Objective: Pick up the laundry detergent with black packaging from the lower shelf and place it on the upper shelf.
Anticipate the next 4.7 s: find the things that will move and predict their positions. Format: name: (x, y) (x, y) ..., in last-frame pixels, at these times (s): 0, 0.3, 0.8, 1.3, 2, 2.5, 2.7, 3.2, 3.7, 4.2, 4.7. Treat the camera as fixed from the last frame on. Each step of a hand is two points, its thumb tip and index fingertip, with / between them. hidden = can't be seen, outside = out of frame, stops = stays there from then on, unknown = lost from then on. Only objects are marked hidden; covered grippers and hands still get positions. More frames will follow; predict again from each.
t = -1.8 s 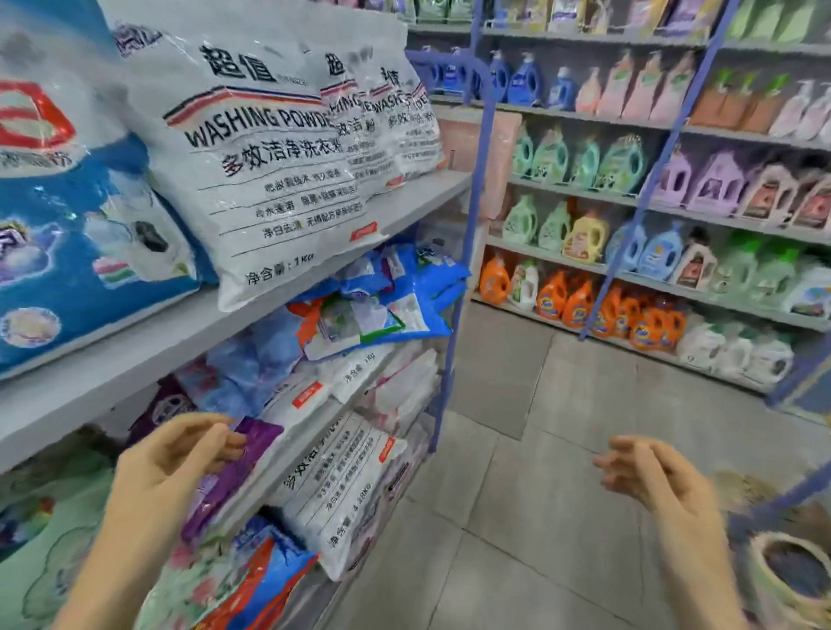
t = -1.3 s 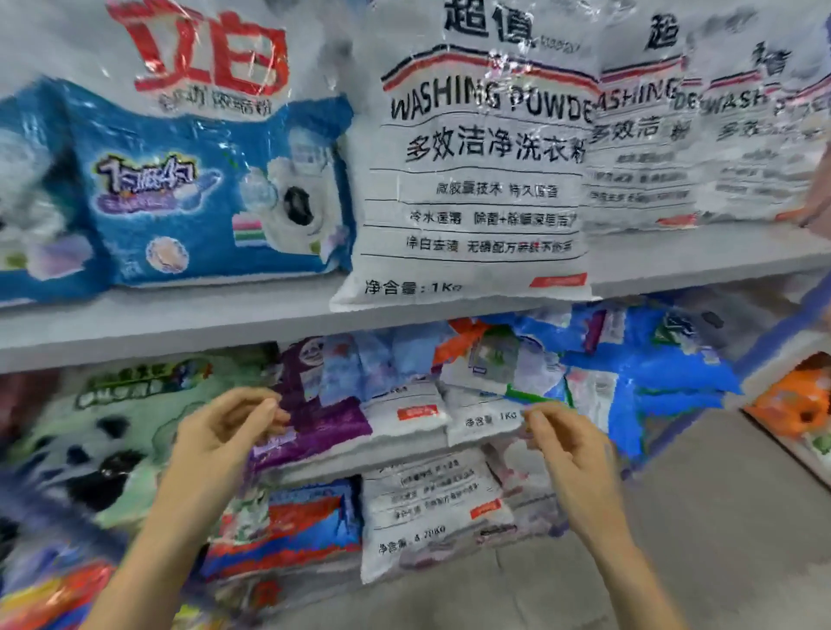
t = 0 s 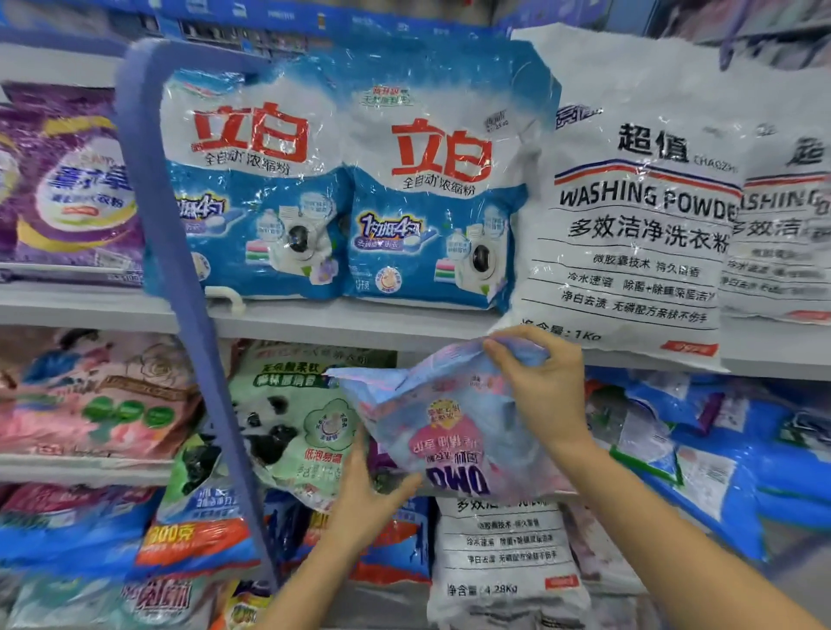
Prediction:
pink and blue OMO detergent bag: (452, 418) (453, 405) (446, 434) (439, 444) (423, 362) (405, 395) (429, 392) (369, 393) (409, 296) (402, 291) (296, 308)
left hand: (422, 474)/(380, 426) (408, 440)/(396, 407) (452, 398)/(389, 385) (402, 395)/(364, 286) (378, 363)/(343, 349) (401, 353)/(384, 299) (354, 334)/(329, 295) (392, 268)/(369, 273) (312, 363)/(316, 294) (313, 343)/(328, 302) (208, 415)/(210, 355)
right hand: (484, 342)/(486, 340) (507, 290)/(506, 288) (411, 381)/(419, 265) (402, 353)/(448, 347) (480, 334)/(488, 241) (402, 313)/(450, 321) (424, 305)/(454, 307) (418, 310)/(442, 326) (365, 147)/(402, 201) (390, 136)/(453, 168) (356, 150)/(372, 168)

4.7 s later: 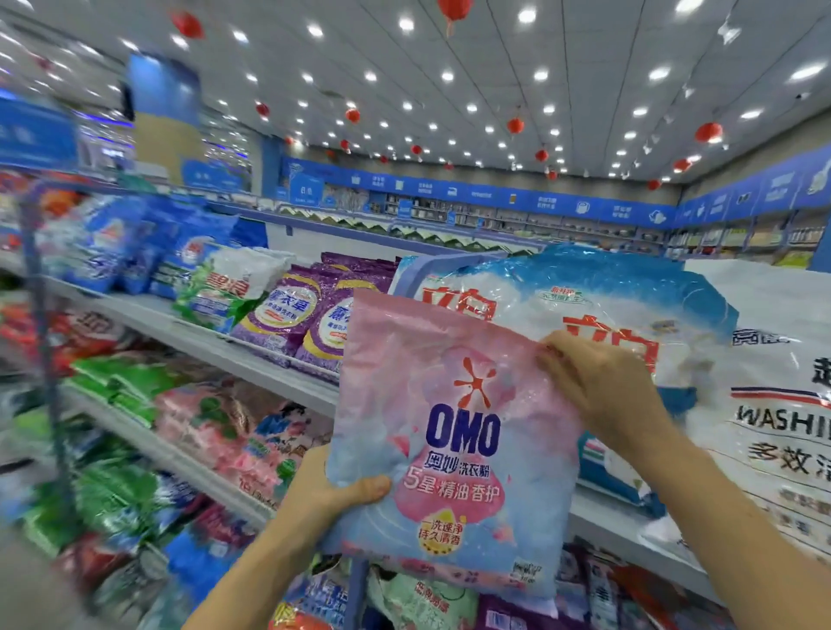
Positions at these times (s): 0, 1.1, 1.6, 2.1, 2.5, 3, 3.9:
pink and blue OMO detergent bag: (454, 444) outside outside outside outside (41, 220) (90, 233)
left hand: (397, 512)/(396, 464) outside outside outside outside (22, 212)/(24, 214) (63, 214)/(75, 224)
right hand: (534, 349)/(542, 358) outside outside outside outside (60, 224)/(61, 224) (116, 227)/(121, 239)

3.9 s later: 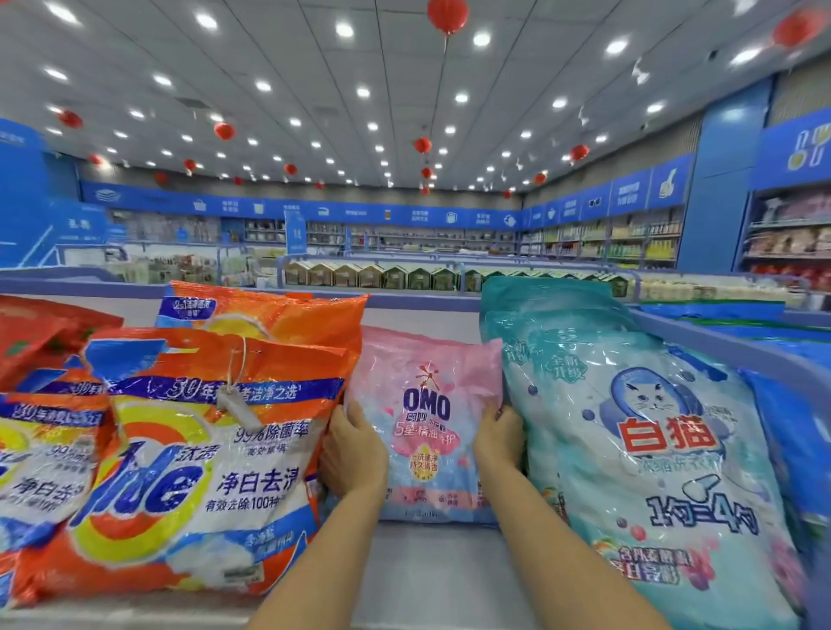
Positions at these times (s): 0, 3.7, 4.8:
left hand: (345, 399)/(351, 412) outside outside

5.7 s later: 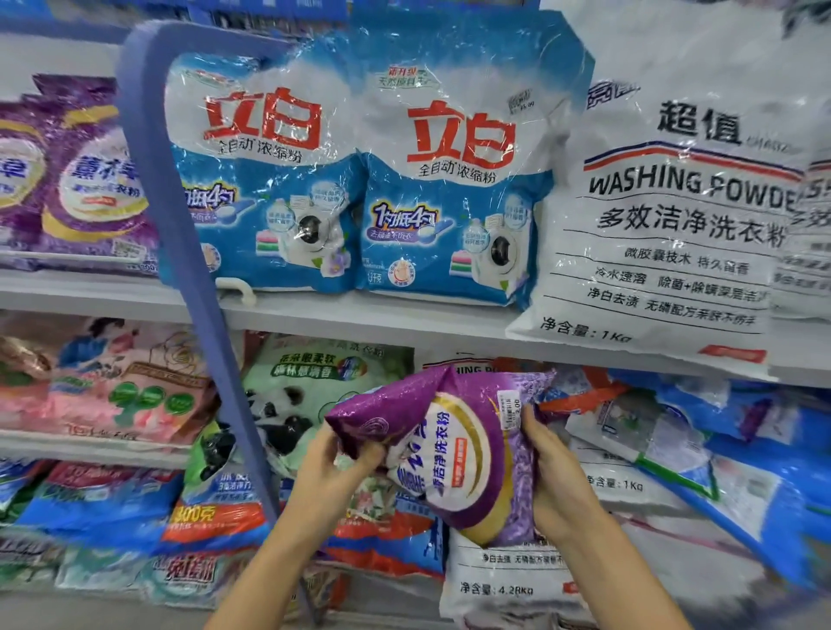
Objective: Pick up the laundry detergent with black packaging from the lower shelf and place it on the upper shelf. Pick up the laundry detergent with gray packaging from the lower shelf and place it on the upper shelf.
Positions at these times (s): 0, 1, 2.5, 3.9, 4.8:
purple lavender detergent bag: (448, 448) (312, 411) outside outside outside
left hand: (395, 439)/(378, 413) (313, 292)/(261, 289) outside outside (17, 262)/(31, 255)
right hand: (511, 411)/(483, 412) (353, 272)/(334, 292) outside outside/(18, 137) (267, 370)/(256, 362)

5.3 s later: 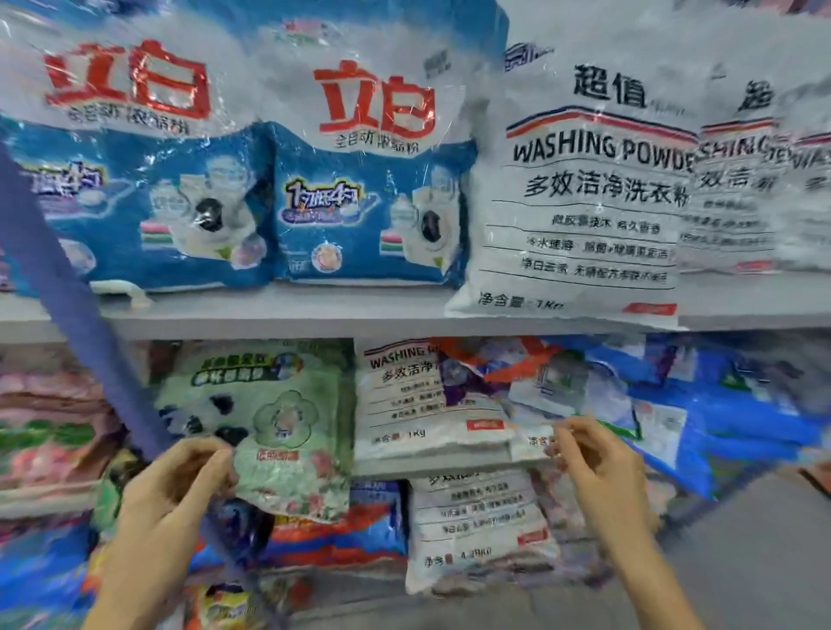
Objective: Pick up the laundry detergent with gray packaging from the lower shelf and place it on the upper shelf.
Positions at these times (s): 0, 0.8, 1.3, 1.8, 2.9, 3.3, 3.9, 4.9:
small orange Tide detergent bag: (496, 357) (501, 355) (443, 431) (406, 477) (439, 412) (341, 473) outside hidden
left hand: (221, 461)/(232, 466) (268, 467)/(279, 479) (356, 471)/(331, 442) (353, 463)/(389, 461) (418, 377)/(389, 355) (324, 451)/(308, 390) unknown
right hand: (553, 430)/(548, 435) (501, 340)/(502, 351) (492, 391)/(484, 391) (515, 414)/(467, 418) (552, 404)/(558, 346) (403, 369)/(396, 308) unknown

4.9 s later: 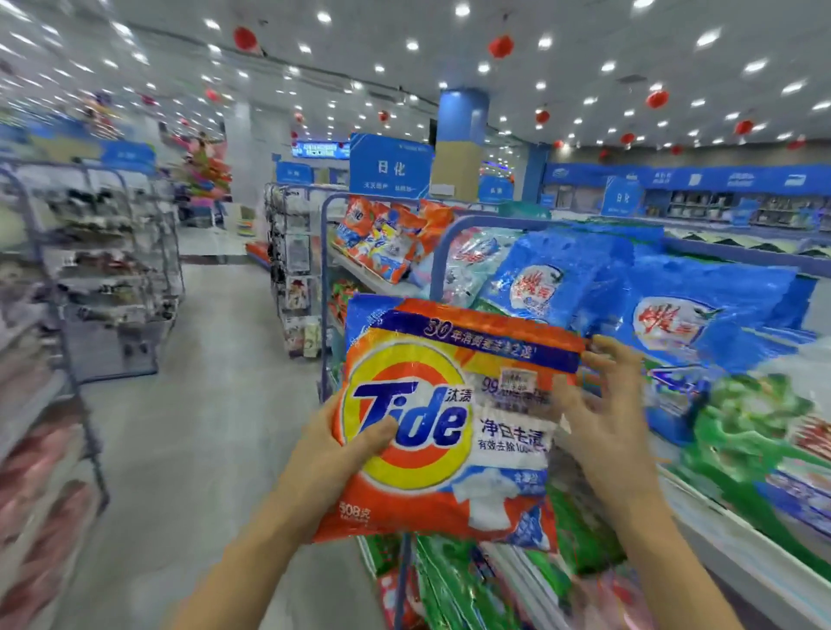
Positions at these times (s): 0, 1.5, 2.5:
small orange Tide detergent bag: (448, 422) (311, 241) (378, 227)
left hand: (404, 429)/(392, 394) (291, 233)/(297, 236) (375, 217)/(380, 209)
right hand: (549, 368)/(573, 340) (335, 232)/(329, 241) (384, 228)/(391, 213)

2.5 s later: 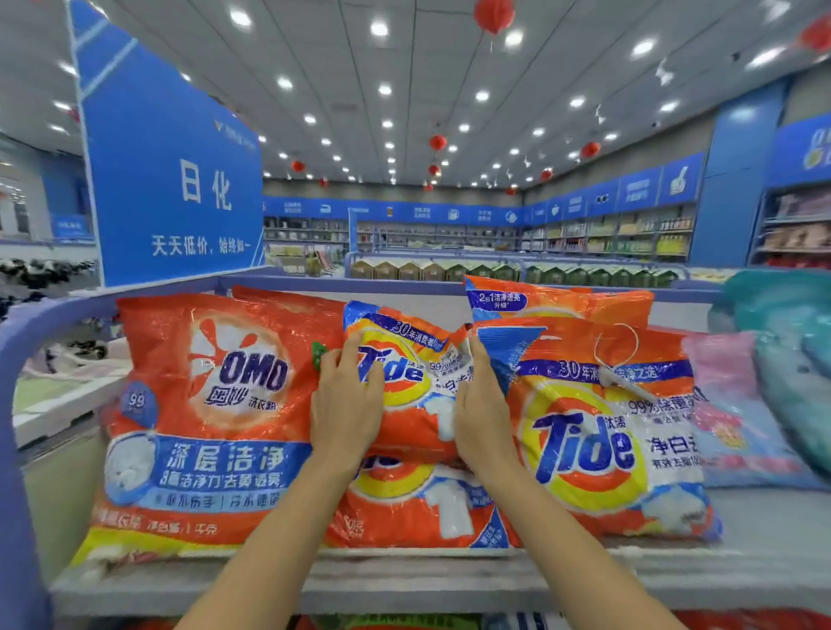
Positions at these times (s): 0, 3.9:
left hand: (376, 357)/(362, 323) outside

